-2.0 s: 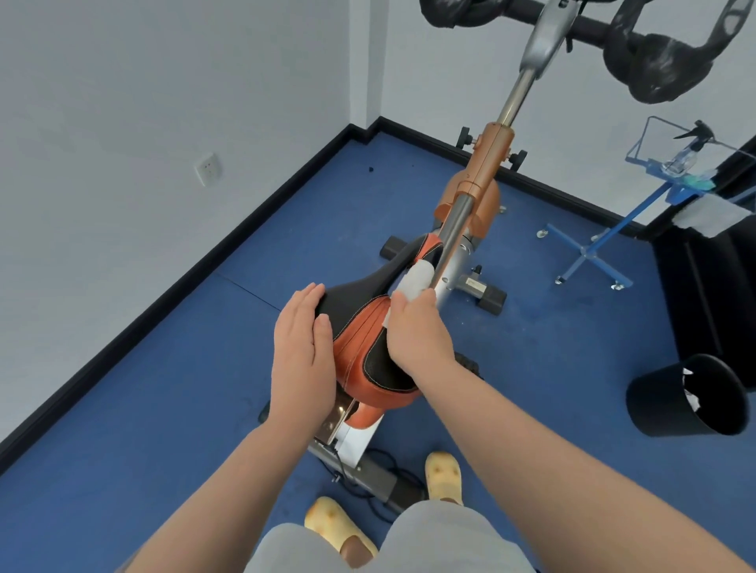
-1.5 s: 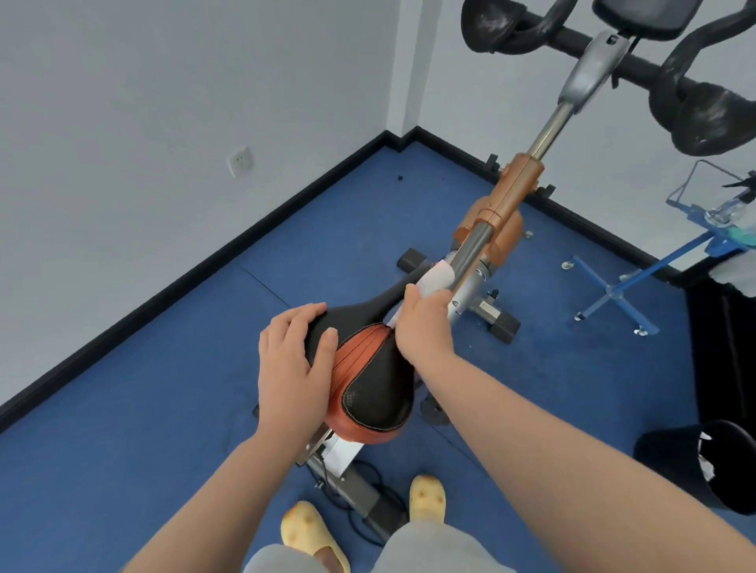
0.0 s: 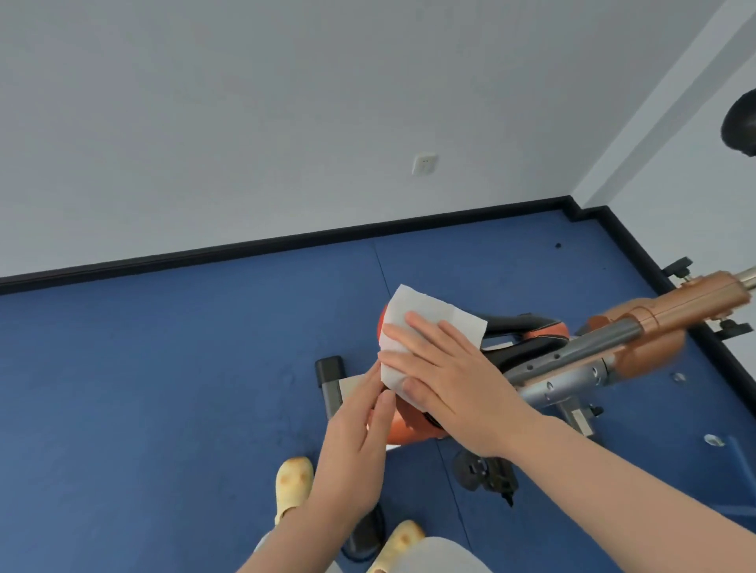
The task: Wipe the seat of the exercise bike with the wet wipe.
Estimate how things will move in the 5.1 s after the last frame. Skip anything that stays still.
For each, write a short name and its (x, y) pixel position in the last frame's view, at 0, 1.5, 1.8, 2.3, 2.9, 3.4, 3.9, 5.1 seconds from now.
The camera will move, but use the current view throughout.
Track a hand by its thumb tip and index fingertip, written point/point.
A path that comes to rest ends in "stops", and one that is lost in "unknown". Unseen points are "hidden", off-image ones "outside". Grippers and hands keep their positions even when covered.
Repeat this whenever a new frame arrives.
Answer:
white wet wipe: (423, 328) (467, 363) (531, 328) (525, 330) (439, 370) (376, 406) (346, 383) (366, 365)
left hand: (390, 387)/(405, 358) (422, 373)/(407, 328) (431, 368)/(425, 318) (429, 373)/(414, 321) (345, 382)/(352, 326) (267, 380)/(291, 333) (276, 360)/(302, 319) (330, 356)/(364, 344)
right hand: (404, 375)/(378, 354) (436, 419)/(426, 370) (512, 355)/(500, 315) (472, 315)/(464, 305) (407, 387)/(413, 358) (348, 417)/(366, 381) (338, 389)/(358, 364) (342, 364)/(392, 365)

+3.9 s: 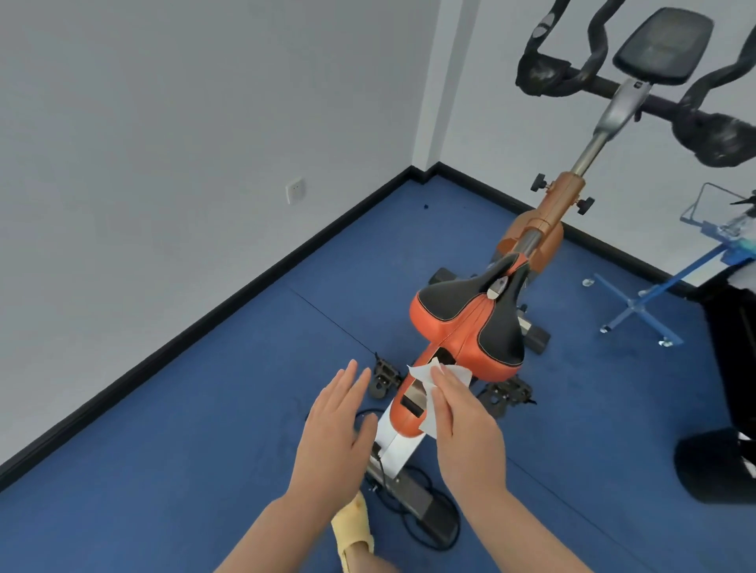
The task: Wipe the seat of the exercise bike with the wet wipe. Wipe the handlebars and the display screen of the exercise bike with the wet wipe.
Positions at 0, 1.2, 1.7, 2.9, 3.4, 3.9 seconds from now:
white wet wipe: (435, 384) (418, 367) (419, 372) (349, 318) (369, 256) (400, 200)
left hand: (371, 407)/(368, 361) (388, 380)/(404, 353) (392, 380)/(407, 354) (294, 291)/(315, 272) (322, 232)/(344, 218) (362, 172)/(379, 162)
right hand: (434, 392)/(430, 365) (404, 378)/(432, 355) (408, 393)/(431, 365) (355, 322)/(374, 300) (374, 260)/(392, 243) (407, 200)/(421, 187)

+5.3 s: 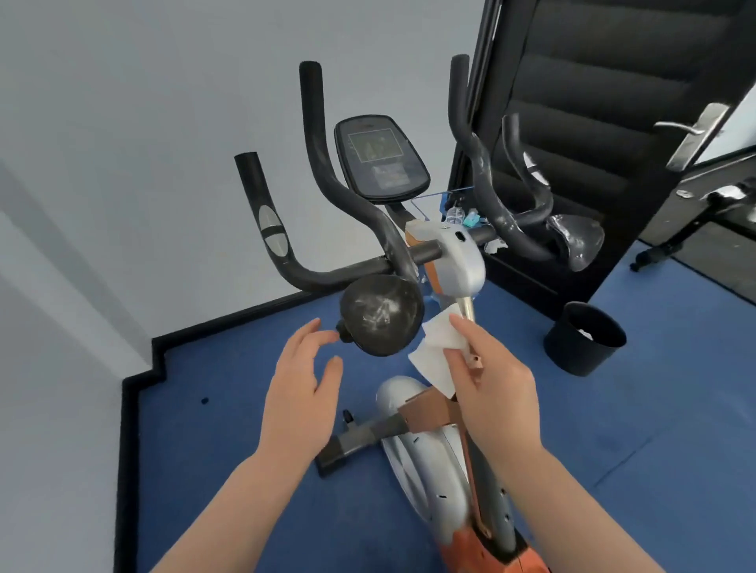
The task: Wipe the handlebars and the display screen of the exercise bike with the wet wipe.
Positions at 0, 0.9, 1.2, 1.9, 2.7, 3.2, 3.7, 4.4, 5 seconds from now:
white wet wipe: (438, 347) (409, 299) (407, 298) (406, 289) (380, 330) (374, 336) (381, 339) (416, 280) (393, 297)
left hand: (336, 357)/(345, 333) (356, 319)/(349, 281) (355, 320)/(348, 281) (356, 320)/(346, 285) (342, 328)/(345, 287) (335, 322)/(345, 289) (339, 303)/(352, 284) (352, 302)/(363, 279) (340, 300)/(356, 279)
right hand: (452, 351)/(448, 313) (401, 346)/(390, 311) (403, 352)/(389, 313) (390, 320)/(376, 301) (387, 332)/(373, 314) (375, 323)/(365, 312) (397, 340)/(372, 323) (430, 320)/(396, 289) (406, 295)/(389, 274)

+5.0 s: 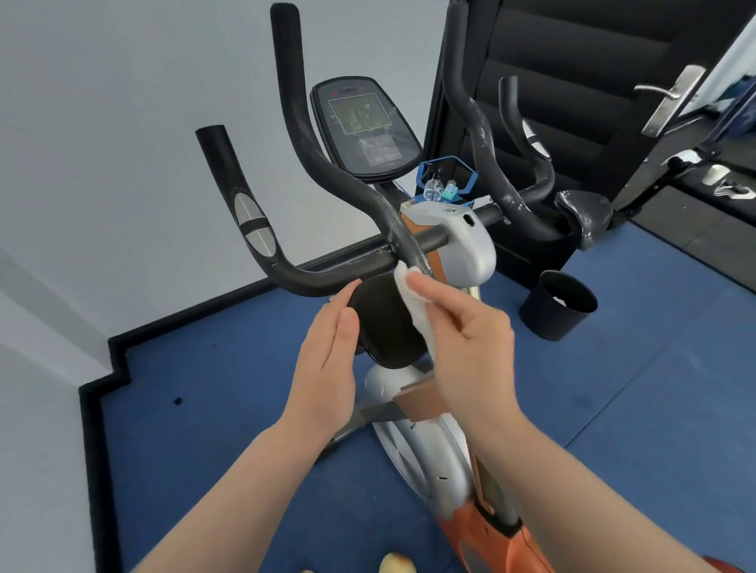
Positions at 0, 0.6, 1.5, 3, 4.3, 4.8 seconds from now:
white wet wipe: (415, 302) (422, 252) (433, 261) (419, 275) (385, 213) (379, 199)
left hand: (349, 309)/(362, 280) (362, 304)/(370, 271) (389, 260)/(380, 226) (383, 260)/(382, 235) (374, 260)/(377, 232) (375, 261)/(380, 233)
right hand: (429, 300)/(408, 276) (443, 288)/(406, 259) (435, 247)/(414, 246) (418, 281)/(419, 279) (374, 193)/(377, 196) (378, 193)/(378, 191)

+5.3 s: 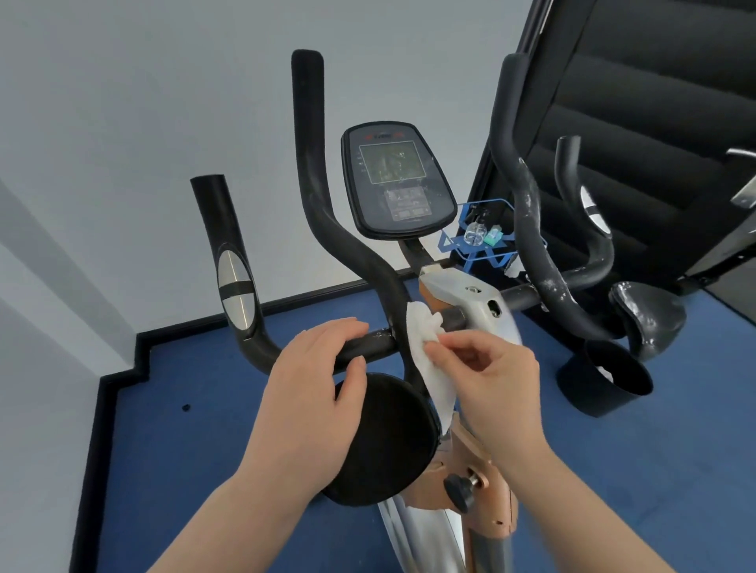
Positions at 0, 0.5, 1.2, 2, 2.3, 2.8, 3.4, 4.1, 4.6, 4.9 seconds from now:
white wet wipe: (428, 354) (380, 304) (394, 343) (405, 333) (386, 287) (314, 230) (301, 180) (293, 164) (335, 190) (301, 199)
left hand: (364, 358)/(377, 320) (360, 358)/(373, 320) (351, 359)/(363, 322) (354, 352)/(366, 312) (351, 345)/(356, 303) (275, 249)/(264, 200) (249, 217)/(232, 167) (249, 219)/(232, 171) (243, 185)/(247, 160) (246, 186)/(250, 161)
right hand: (429, 344)/(430, 336) (390, 306)/(386, 301) (403, 361)/(401, 354) (412, 327)/(411, 324) (391, 281)/(389, 279) (318, 217)/(319, 219) (308, 172)/(310, 174) (306, 162)/(298, 159) (338, 180)/(328, 175) (320, 198)/(308, 194)

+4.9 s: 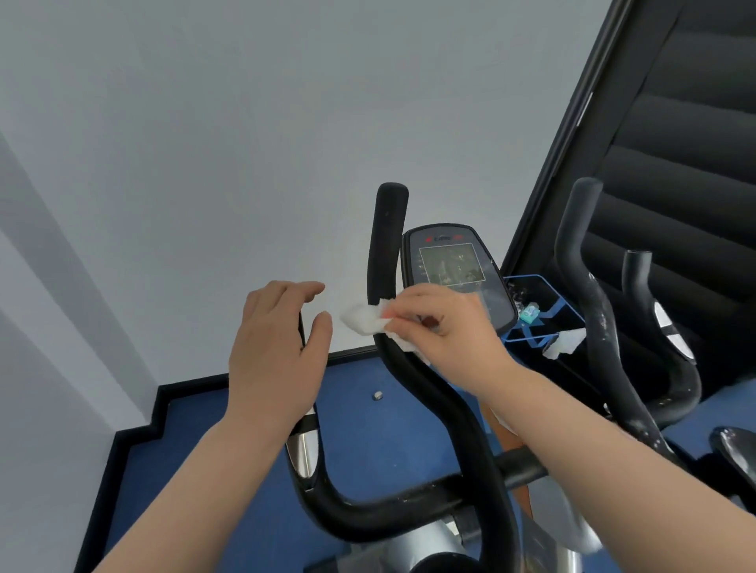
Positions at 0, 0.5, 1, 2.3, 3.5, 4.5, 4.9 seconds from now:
white wet wipe: (372, 320) (376, 282) (374, 198) (393, 265) (361, 220) (468, 476) (575, 468)
left hand: (319, 308)/(325, 282) (318, 310)/(323, 281) (317, 312)/(322, 282) (314, 311)/(322, 282) (313, 312)/(321, 284) (442, 455)/(444, 404) (467, 495)/(446, 430)
right hand: (391, 321)/(380, 315) (384, 280)/(378, 279) (399, 196)/(390, 190) (412, 234)/(402, 256) (415, 280)/(389, 260) (498, 486)/(471, 484) (601, 463)/(588, 444)

